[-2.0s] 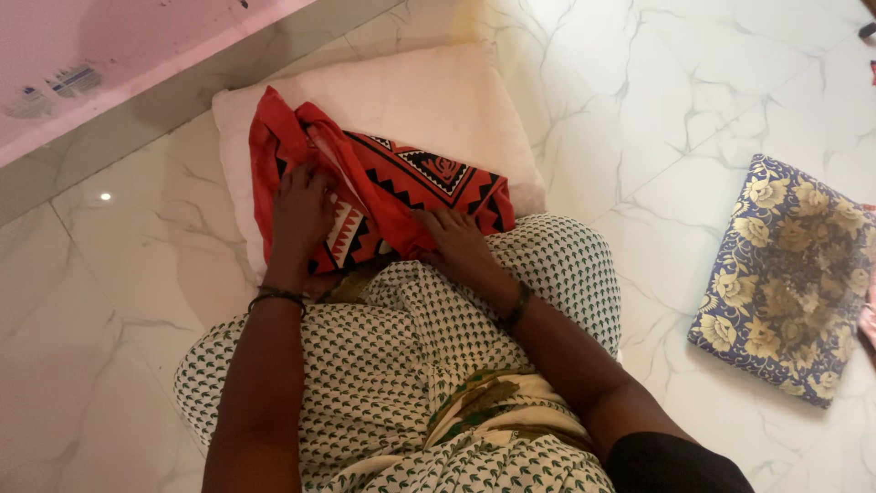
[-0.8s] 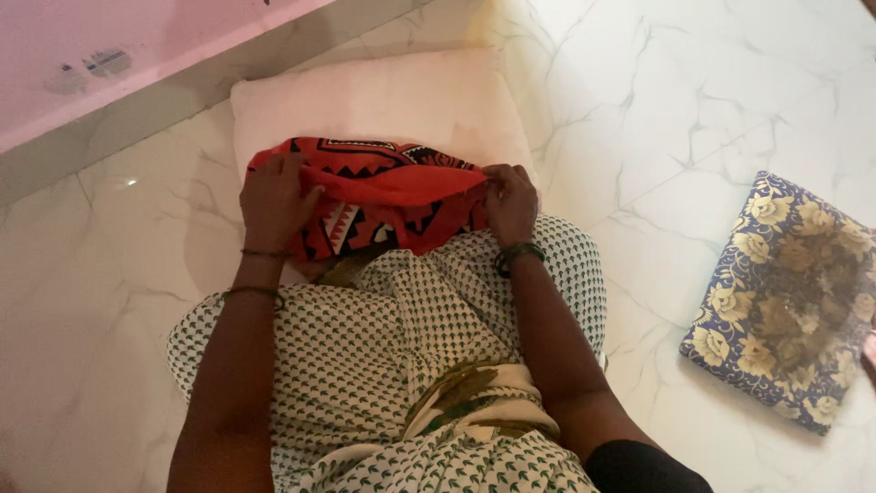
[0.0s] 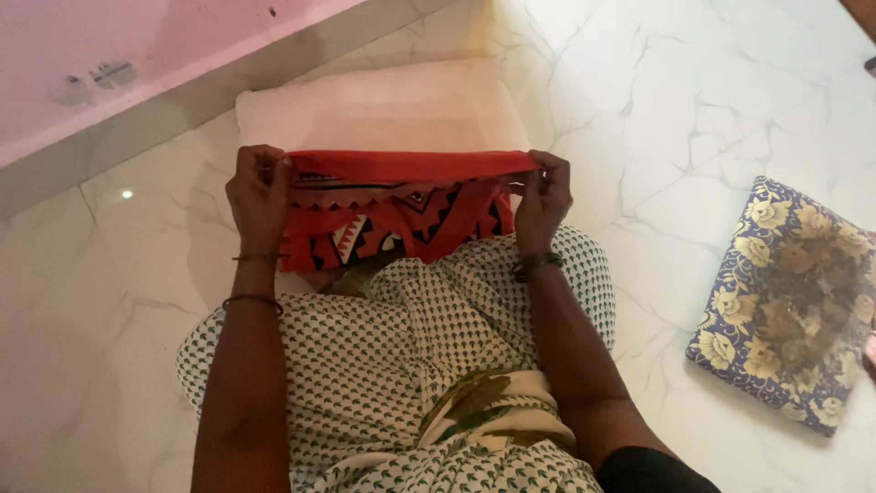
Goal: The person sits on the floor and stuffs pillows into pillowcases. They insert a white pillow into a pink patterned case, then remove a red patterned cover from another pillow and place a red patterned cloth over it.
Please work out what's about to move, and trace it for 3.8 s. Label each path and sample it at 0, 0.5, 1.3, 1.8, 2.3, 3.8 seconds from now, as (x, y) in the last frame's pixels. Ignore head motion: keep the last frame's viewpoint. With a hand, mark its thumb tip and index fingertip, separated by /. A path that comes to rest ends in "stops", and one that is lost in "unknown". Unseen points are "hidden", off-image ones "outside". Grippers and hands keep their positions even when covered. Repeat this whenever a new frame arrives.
red patterned cloth: (400, 203) (380, 176) (382, 176) (387, 173) (387, 180) (388, 166)
left hand: (282, 159)/(276, 156) (315, 200)/(271, 152) (304, 253)/(273, 190) (272, 212)/(266, 204) (254, 131)/(233, 112) (289, 222)/(274, 182)
right hand: (533, 162)/(532, 152) (458, 142)/(478, 111) (398, 268)/(421, 221) (453, 225)/(458, 215) (496, 108)/(502, 89) (494, 201)/(498, 168)

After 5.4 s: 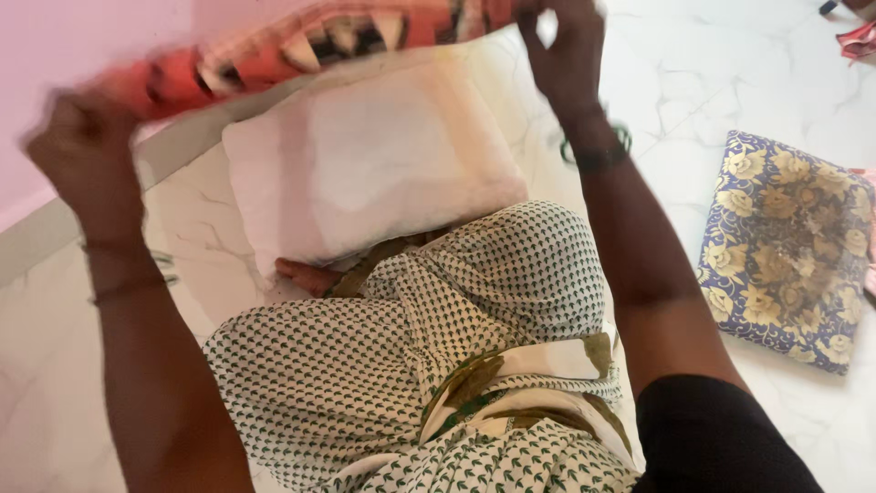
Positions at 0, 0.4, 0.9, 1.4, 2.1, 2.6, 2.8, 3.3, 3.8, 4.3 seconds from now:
red patterned cloth: (315, 44) (367, 156) (367, 159) (365, 155) (373, 149) stops
left hand: (111, 110)/(125, 125) (268, 222)/(260, 216) (281, 236)/(246, 215) (279, 220)/(264, 189) (318, 234)/(284, 190) (310, 220)/(282, 192) (305, 209)/(271, 183) (305, 212)/(282, 180) stops

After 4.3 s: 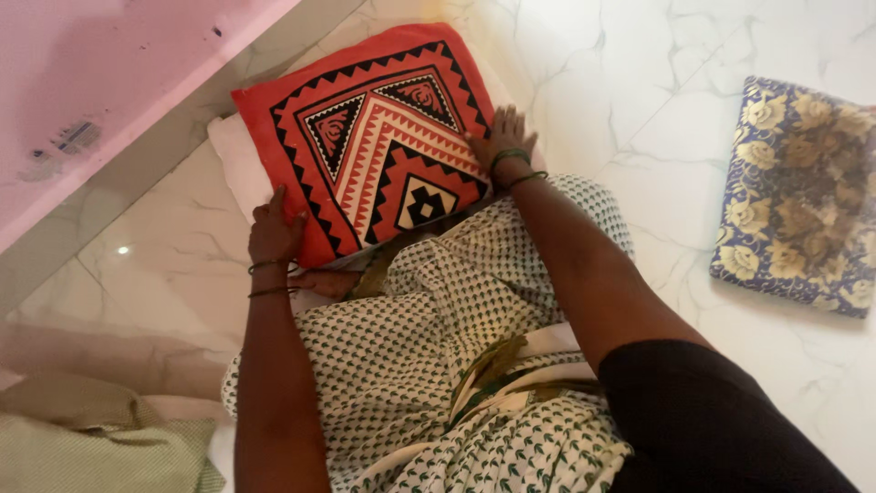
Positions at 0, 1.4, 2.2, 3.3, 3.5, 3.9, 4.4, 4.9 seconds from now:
red patterned cloth: (372, 144) (367, 155) (359, 114) (381, 150) (387, 152) (490, 108) outside (806, 205)
white pillow with frilled edge: (370, 153) (370, 153) (370, 153) (367, 160) (372, 160) (463, 113) outside (799, 206)
left hand: (303, 215)/(278, 185) (267, 228)/(245, 246) (325, 187)/(294, 168) (276, 204)/(242, 235) (280, 203)/(257, 247) (321, 151)/(318, 155) (602, 101)/(611, 73) (223, 297)/(177, 287)
right hand: (458, 138)/(494, 106) (458, 143)/(485, 124) (300, 171)/(289, 130) (459, 143)/(514, 131) (460, 152)/(503, 139) (548, 102)/(561, 76) outside (783, 302)/(774, 338)

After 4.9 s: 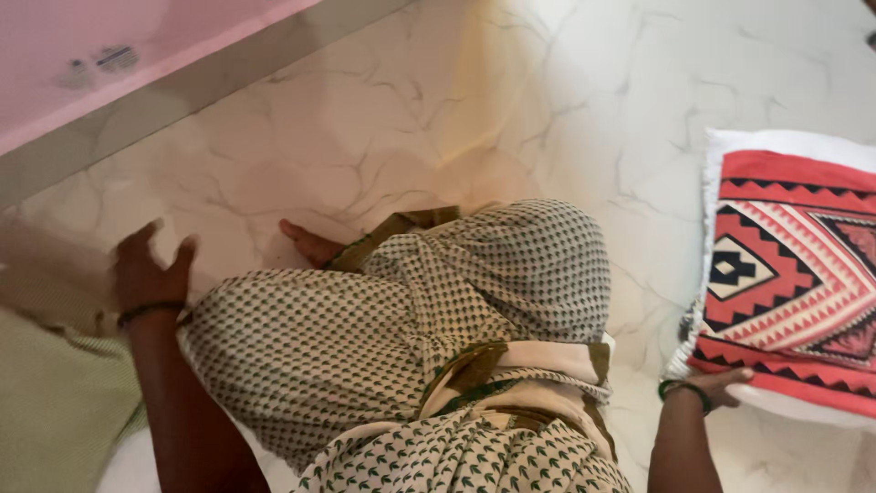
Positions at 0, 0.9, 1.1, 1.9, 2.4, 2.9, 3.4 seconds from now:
white pillow with frilled edge: (787, 274) (797, 258) stops
plain white pillow: (134, 468) (85, 423) (57, 401) (386, 159) (496, 122) (487, 113) (487, 113)
green checked cloth: (57, 404) (18, 424) (1, 390) (432, 124) (490, 112) (488, 102) (483, 102)
left hand: (203, 248)/(161, 229) outside (83, 491)/outside (260, 164)/(258, 138) (386, 217)/(379, 198) (393, 220)/(389, 203) (397, 223)/(394, 207)
right hand: (756, 367)/(742, 403) (216, 420)/(186, 395) (227, 413)/(204, 400) (468, 167)/(478, 123) (454, 196)/(456, 156) (500, 171)/(505, 153) (522, 168)/(528, 158)

